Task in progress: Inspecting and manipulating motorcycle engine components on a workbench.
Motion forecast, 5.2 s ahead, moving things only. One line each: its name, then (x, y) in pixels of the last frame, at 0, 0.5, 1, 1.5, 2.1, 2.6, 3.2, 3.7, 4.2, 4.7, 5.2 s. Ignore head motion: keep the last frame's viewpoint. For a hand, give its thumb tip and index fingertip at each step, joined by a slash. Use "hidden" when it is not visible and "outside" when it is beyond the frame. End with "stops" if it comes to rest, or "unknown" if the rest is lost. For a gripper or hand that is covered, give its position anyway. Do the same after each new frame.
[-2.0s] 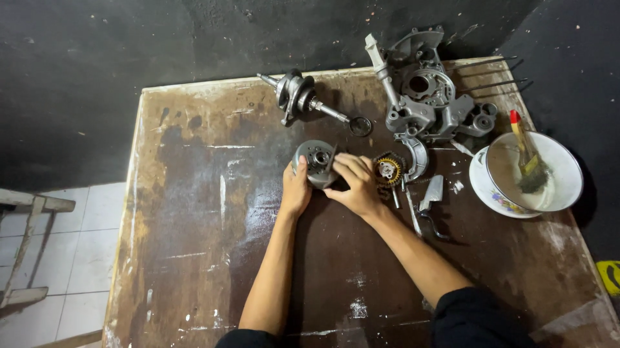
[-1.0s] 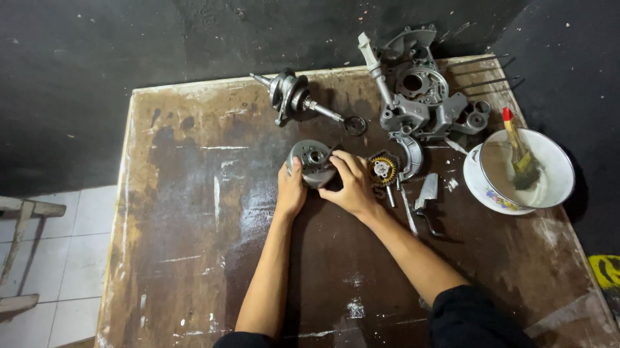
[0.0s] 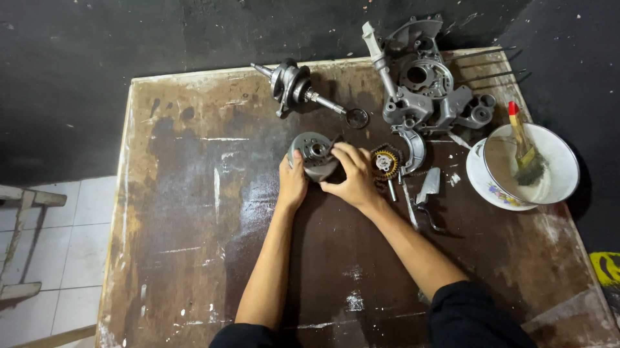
right hand: (324, 182)/(332, 152) (324, 183)/(325, 164) (321, 184)/(324, 165) (320, 185)/(324, 167) (318, 187)/(326, 166) (315, 192)/(323, 167) (325, 173)/(330, 153) (325, 176)/(326, 163) (323, 181)/(326, 166) (320, 180)/(331, 153) (319, 185)/(326, 164)

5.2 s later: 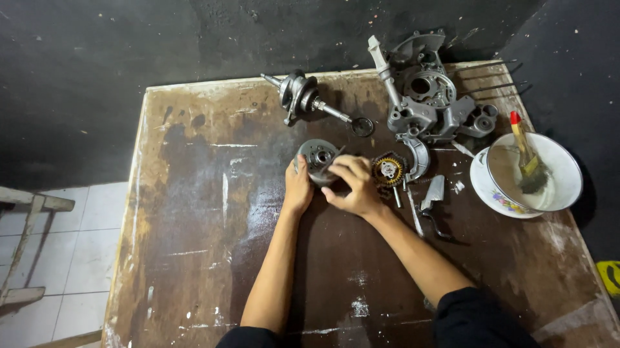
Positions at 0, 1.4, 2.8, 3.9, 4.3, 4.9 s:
right hand: (325, 190)/(332, 169) (331, 181)/(337, 164) (331, 180)/(337, 162) (328, 187)/(333, 171) (332, 177)/(339, 159) (330, 185)/(333, 171)

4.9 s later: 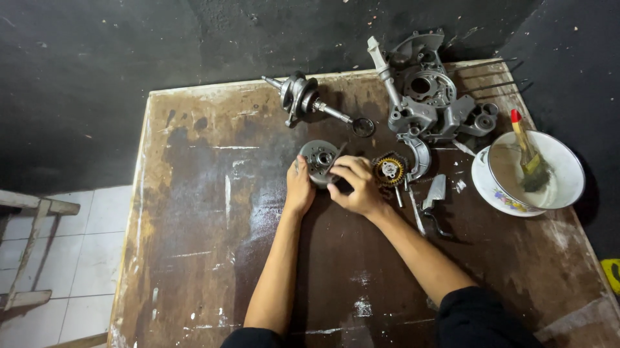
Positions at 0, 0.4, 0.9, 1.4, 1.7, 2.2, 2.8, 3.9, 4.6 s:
right hand: (331, 185)/(333, 171) (334, 175)/(341, 158) (330, 190)/(334, 172) (332, 180)/(340, 159) (332, 178)/(340, 159) (330, 189)/(332, 173) (330, 189)/(332, 176) (329, 190)/(333, 174) (328, 184)/(339, 157)

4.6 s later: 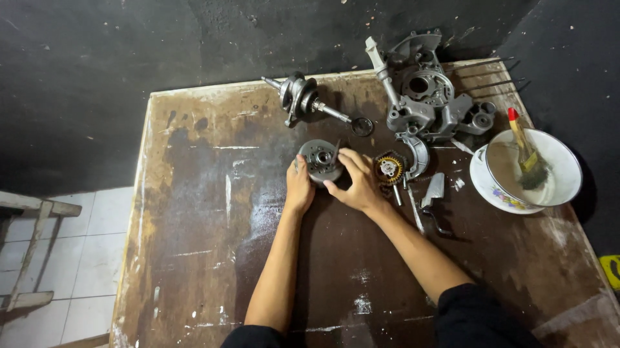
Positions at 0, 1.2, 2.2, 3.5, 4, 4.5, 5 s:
dark piece of sandpaper: (339, 155) (340, 154) (341, 157) (330, 170) (332, 166) (335, 161) (335, 160)
left hand: (298, 155)/(316, 155) (294, 156)/(314, 155) (308, 160)/(322, 167) (316, 164)/(317, 179) (311, 161)/(323, 171) (308, 157)/(325, 166) (304, 156)/(319, 160)
right hand: (328, 182)/(338, 155) (330, 182)/(339, 159) (332, 181)/(341, 158) (331, 185)/(335, 165) (326, 192)/(331, 171) (329, 188)/(335, 165) (329, 181)/(334, 161)

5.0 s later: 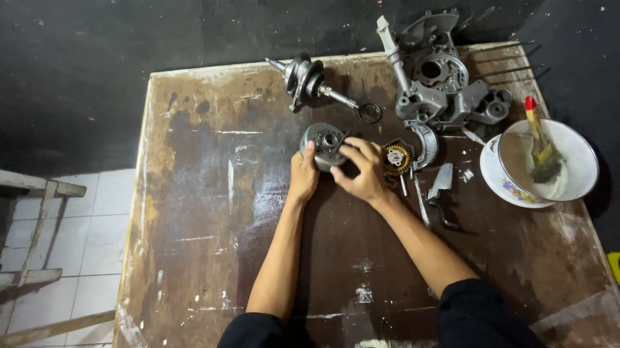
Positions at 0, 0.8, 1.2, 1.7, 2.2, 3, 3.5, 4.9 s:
left hand: (309, 143)/(324, 147) (308, 142)/(325, 146) (304, 142)/(322, 143) (304, 143)/(323, 139) (338, 166)/(337, 161) (345, 172)/(340, 162) (316, 148)/(331, 150) (331, 157)/(334, 156)
right hand: (335, 170)/(340, 149) (334, 174)/(339, 155) (334, 171)/(338, 153) (329, 178)/(336, 155) (346, 159)/(350, 144) (351, 153)/(352, 143) (340, 168)/(340, 154) (346, 162)/(346, 152)

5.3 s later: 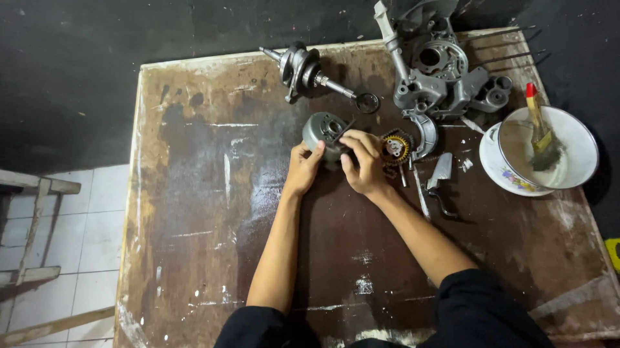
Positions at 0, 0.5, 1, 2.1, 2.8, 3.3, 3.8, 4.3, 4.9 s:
left hand: (322, 143)/(330, 146) (305, 137)/(322, 138) (295, 134)/(312, 129) (298, 136)/(315, 131) (320, 142)/(315, 125) (295, 134)/(323, 133) stops
right hand: (342, 156)/(343, 140) (338, 156)/(339, 145) (335, 155)/(339, 139) (333, 160)/(343, 136) (334, 155)/(345, 133) (329, 168)/(334, 149) (331, 162)/(343, 136) (333, 166)/(337, 144) (336, 158)/(340, 140)

